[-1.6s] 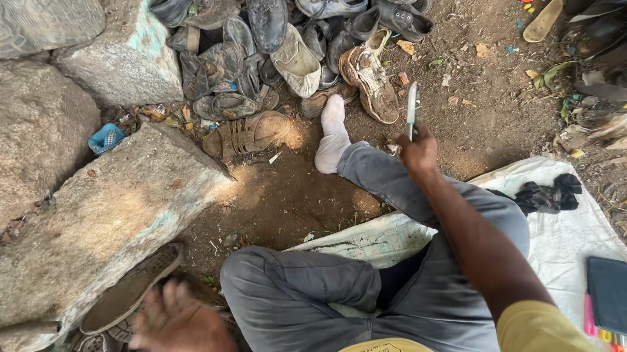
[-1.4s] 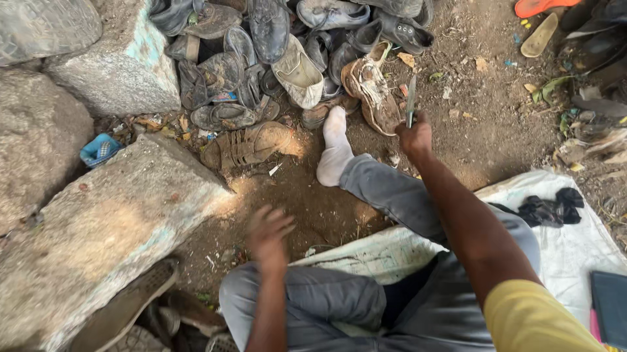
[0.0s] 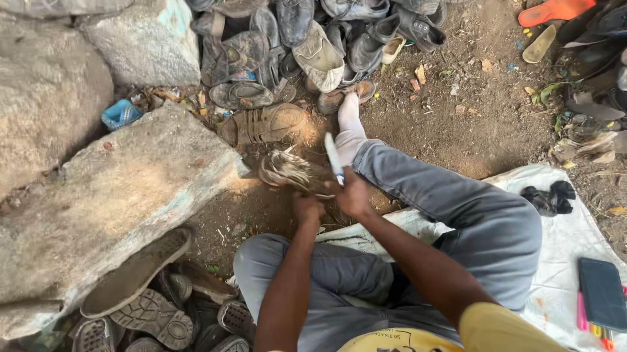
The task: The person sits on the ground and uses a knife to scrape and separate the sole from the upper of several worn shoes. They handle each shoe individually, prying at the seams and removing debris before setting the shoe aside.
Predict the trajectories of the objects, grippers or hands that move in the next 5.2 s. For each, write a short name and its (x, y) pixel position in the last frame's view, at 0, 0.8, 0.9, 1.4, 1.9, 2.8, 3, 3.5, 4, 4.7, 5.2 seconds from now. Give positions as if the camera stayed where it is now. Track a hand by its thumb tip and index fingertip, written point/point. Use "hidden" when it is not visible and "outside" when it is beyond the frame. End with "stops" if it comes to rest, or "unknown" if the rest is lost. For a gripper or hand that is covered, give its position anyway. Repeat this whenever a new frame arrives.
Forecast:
knife with a steel blade: (335, 164) (350, 191) (349, 191) (353, 188) (348, 190) (332, 173) (330, 172) (333, 163) (347, 179) (355, 194) (352, 190)
worn brown shoe with white laces: (297, 175) (310, 180) stops
left hand: (316, 194)/(315, 191) (315, 191)/(305, 174) (315, 187)/(308, 175) (313, 187)/(308, 170) (307, 182)/(305, 167) (327, 187)/(318, 184) (326, 187)/(318, 184) (327, 186)/(318, 182) (327, 187)/(319, 183) (324, 183)/(316, 181) (325, 183)/(317, 178)
right hand: (329, 184)/(340, 177) (352, 213)/(358, 207) (351, 212)/(356, 210) (356, 206)/(360, 201) (350, 206)/(356, 202) (346, 183)/(350, 188) (344, 185)/(342, 174) (347, 180)/(346, 170) (355, 193)/(356, 188) (356, 208)/(359, 198) (363, 192)/(360, 198)

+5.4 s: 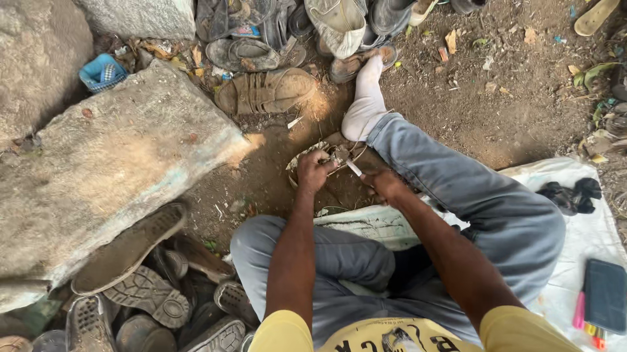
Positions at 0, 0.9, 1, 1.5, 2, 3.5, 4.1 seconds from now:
knife with a steel blade: (356, 170) (342, 176) (337, 181) (329, 201) (364, 201) stops
worn brown shoe with white laces: (323, 159) (324, 161) (325, 156) (328, 159) (334, 161) (347, 161) (356, 164)
left hand: (336, 162)/(327, 156) (335, 162)/(328, 157) (334, 158)/(327, 153) (333, 154)/(327, 154) (330, 180)/(322, 149) (348, 170)/(331, 155) (345, 171)/(345, 168)
right hand: (364, 176)/(359, 179) (345, 184)/(345, 189) (336, 187)/(339, 190) (328, 214)/(330, 212) (360, 217)/(360, 204) (364, 223)/(369, 214) (359, 209)/(363, 203)

